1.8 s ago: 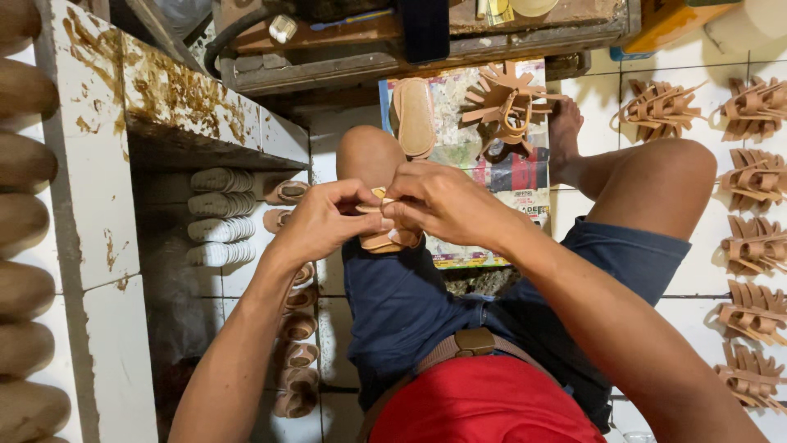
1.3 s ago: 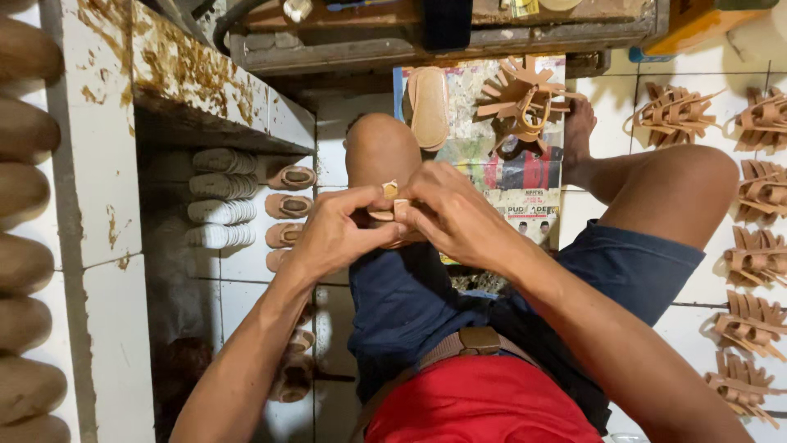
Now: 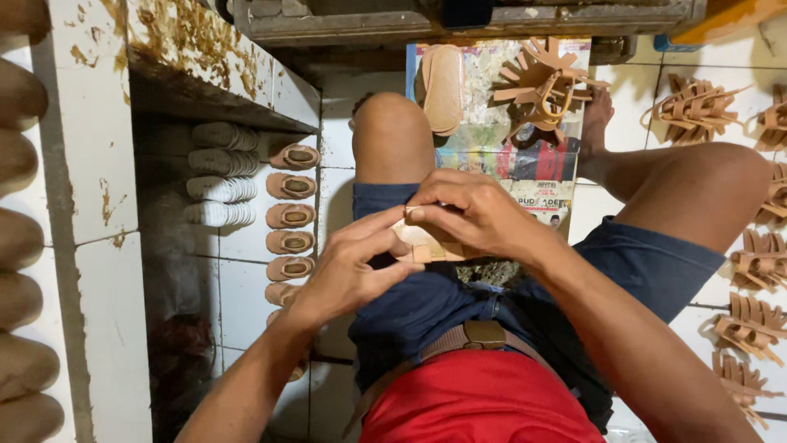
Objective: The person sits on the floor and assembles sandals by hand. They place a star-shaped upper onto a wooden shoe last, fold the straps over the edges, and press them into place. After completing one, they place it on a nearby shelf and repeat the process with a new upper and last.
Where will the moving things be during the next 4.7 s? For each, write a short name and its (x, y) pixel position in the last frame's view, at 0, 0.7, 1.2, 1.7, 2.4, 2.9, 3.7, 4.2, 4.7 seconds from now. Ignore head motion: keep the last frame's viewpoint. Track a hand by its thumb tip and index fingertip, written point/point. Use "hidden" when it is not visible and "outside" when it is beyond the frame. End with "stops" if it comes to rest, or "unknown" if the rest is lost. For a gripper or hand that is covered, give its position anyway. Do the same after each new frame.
tan sandal on a wooden last: (430, 240) (480, 191) (501, 202) (501, 226) (437, 210) (429, 222) (462, 198) (505, 178) (498, 193)
left hand: (412, 267)/(397, 256) (437, 234)/(496, 212) (449, 232)/(512, 226) (447, 234)/(473, 223) (416, 234)/(399, 224) (414, 244)/(391, 236) (444, 241)/(407, 222) (489, 230)/(482, 157) (490, 234)/(483, 164)
right hand: (419, 216)/(414, 203) (475, 138)/(460, 152) (497, 148)/(498, 159) (513, 200)/(519, 163) (425, 191)/(425, 180) (442, 225)/(429, 208) (510, 159)/(515, 113) (536, 216)/(509, 164) (519, 225)/(504, 183)

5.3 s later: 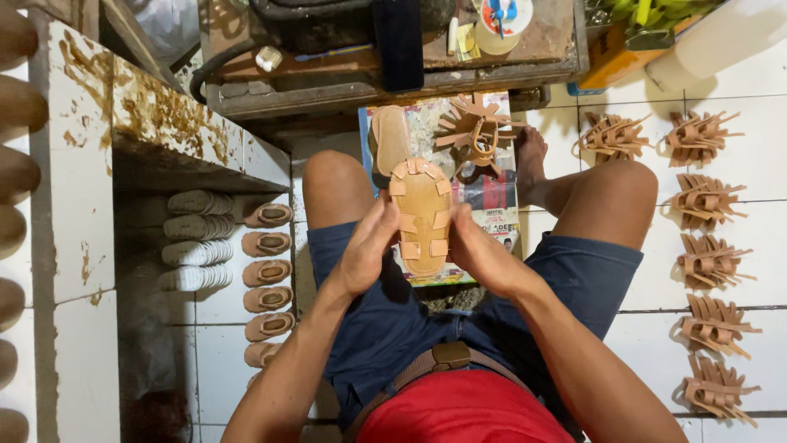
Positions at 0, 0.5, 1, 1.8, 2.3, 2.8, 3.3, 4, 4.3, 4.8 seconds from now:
tan sandal on a wooden last: (422, 218) (392, 216) (367, 214) (373, 226) (406, 227) (425, 263) (439, 289) (424, 288) (428, 316) (403, 301)
left hand: (390, 206)/(416, 186) (359, 189)/(382, 170) (354, 197)/(366, 180) (306, 200)/(366, 165) (367, 196)/(414, 181) (395, 227)/(435, 218) (418, 251)/(440, 226) (405, 252)/(419, 227) (419, 285)/(428, 251) (385, 268)/(385, 240)
right hand: (467, 205)/(419, 202) (423, 173)/(391, 171) (383, 193)/(369, 172) (421, 270)/(422, 242) (467, 263)/(466, 241) (464, 257)/(463, 236) (472, 261)/(471, 223) (449, 290)/(446, 259) (460, 310)/(462, 292) (462, 337)/(462, 315)

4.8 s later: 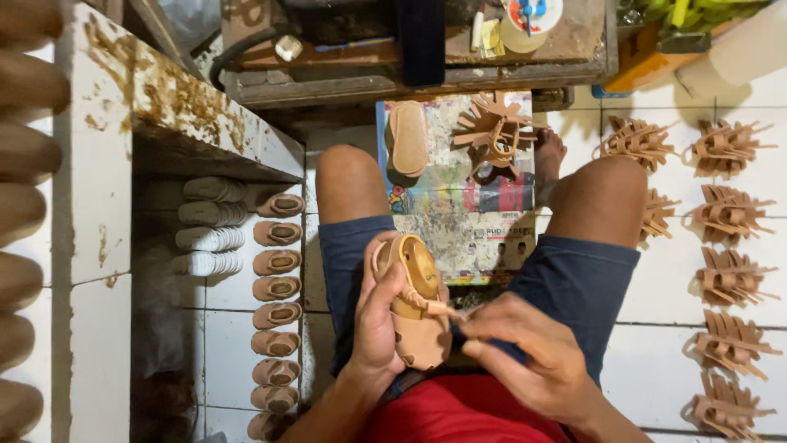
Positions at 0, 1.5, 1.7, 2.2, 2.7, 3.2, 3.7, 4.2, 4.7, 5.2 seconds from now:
tan sandal on a wooden last: (416, 302) (437, 327) (438, 336) (433, 312) (396, 309) (369, 349) outside outside stops
left hand: (399, 267)/(400, 238) (412, 284)/(435, 248) (417, 295)/(442, 255) (395, 259)/(450, 261) (363, 268)/(388, 254) (356, 332)/(362, 293) (236, 433)/(229, 423) (240, 433)/(239, 432) (258, 351)/(262, 347) (139, 400)/(77, 423)
right hand: (475, 341)/(477, 319) (480, 319)/(476, 274) (480, 328)/(475, 288) (474, 263)/(464, 241) (420, 307)/(408, 288) (378, 278)/(365, 276) (428, 201)/(424, 206) (435, 239)/(441, 227) (438, 211)/(444, 207) (405, 177)/(419, 190)

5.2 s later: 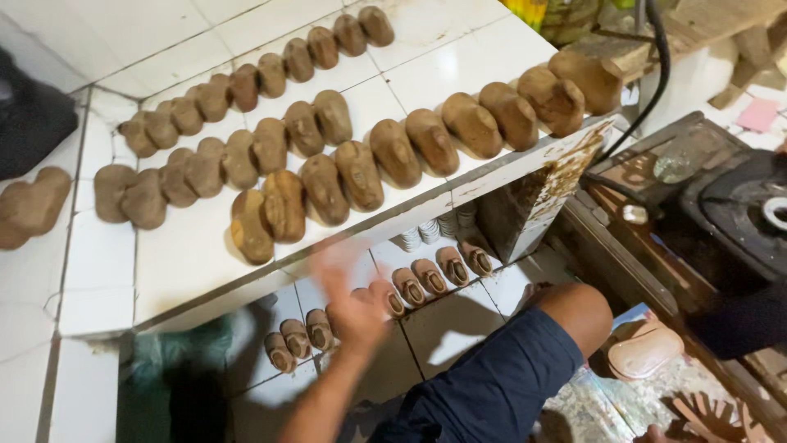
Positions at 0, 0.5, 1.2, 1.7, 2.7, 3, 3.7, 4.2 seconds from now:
golden wooden shoe last: (284, 206) (268, 214) outside outside outside outside outside outside
darker brown wooden shoe last: (251, 226) (236, 218) outside outside stops
tan insole: (646, 351) (646, 351) (646, 351) (665, 358) (627, 403) (683, 441) outside outside
left hand: (381, 274)/(358, 246) (254, 216)/(239, 215) outside (691, 371)/(694, 355) (621, 401)/(632, 353) outside/(704, 428) outside outside
right hand: (625, 384)/(619, 405) (663, 434)/(646, 440) outside outside outside outside outside outside

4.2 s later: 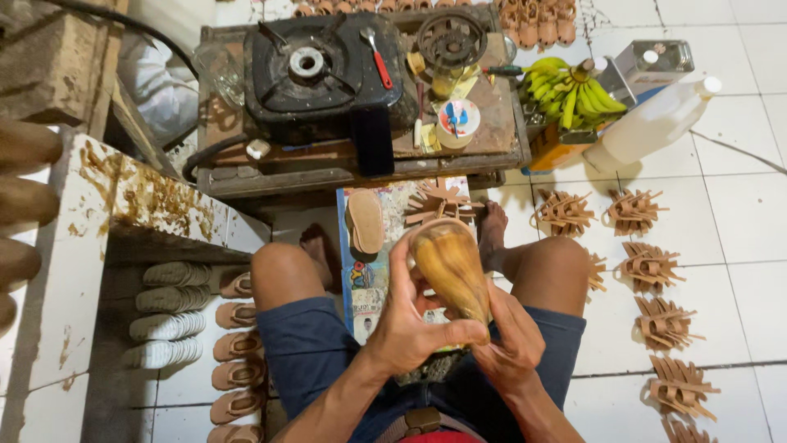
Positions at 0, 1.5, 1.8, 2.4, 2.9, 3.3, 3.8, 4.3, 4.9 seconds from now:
golden wooden shoe last: (451, 273) (458, 258) (408, 238) (444, 285) (442, 289) (423, 268) (420, 315) (432, 305) (429, 346)
tan star-shaped sandal upper: (439, 203) (683, 186) (501, 238) (493, 270) (491, 268) (471, 258) (404, 280) (410, 269) (426, 306)
left hand: (476, 332)/(426, 230) (460, 293)/(462, 234) (417, 261)/(381, 212) (469, 348)/(416, 236) (465, 351)/(414, 240) (440, 315)/(394, 228) (418, 291)/(410, 256) (428, 319)/(431, 292) (441, 364)/(445, 325)
right hand: (467, 312)/(491, 279) (644, 224)/(654, 215) (490, 291)/(502, 267) (458, 323)/(487, 290) (457, 329)/(486, 298) (463, 314)/(476, 288) (441, 342)/(449, 326) (434, 328)/(448, 328) (458, 320)/(496, 275)

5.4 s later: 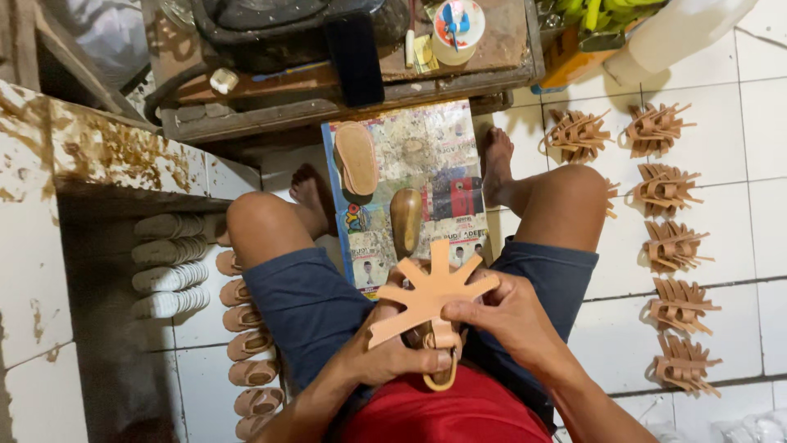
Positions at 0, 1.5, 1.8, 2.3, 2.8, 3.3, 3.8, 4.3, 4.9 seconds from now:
golden wooden shoe last: (433, 335) (442, 419) (443, 422) (443, 420) (445, 427) stops
tan star-shaped sandal upper: (437, 293) (437, 368) (436, 370) (434, 373) (436, 374) (436, 378) (443, 388) (446, 391) (438, 380)
left hand: (445, 358)/(441, 288) (433, 402)/(422, 351) (430, 399)/(420, 359) (387, 388)/(416, 354) (430, 400)/(424, 360) (431, 406)/(426, 365) (437, 406)/(432, 360) (444, 415)/(437, 377) (438, 409)/(435, 364)
right hand: (453, 308)/(450, 295) (448, 393)/(441, 362) (450, 391)/(437, 359) (445, 393)/(437, 366) (449, 396)/(436, 358) (451, 402)/(441, 365) (464, 350)/(416, 336) (467, 359)/(421, 344) (451, 407)/(438, 353)

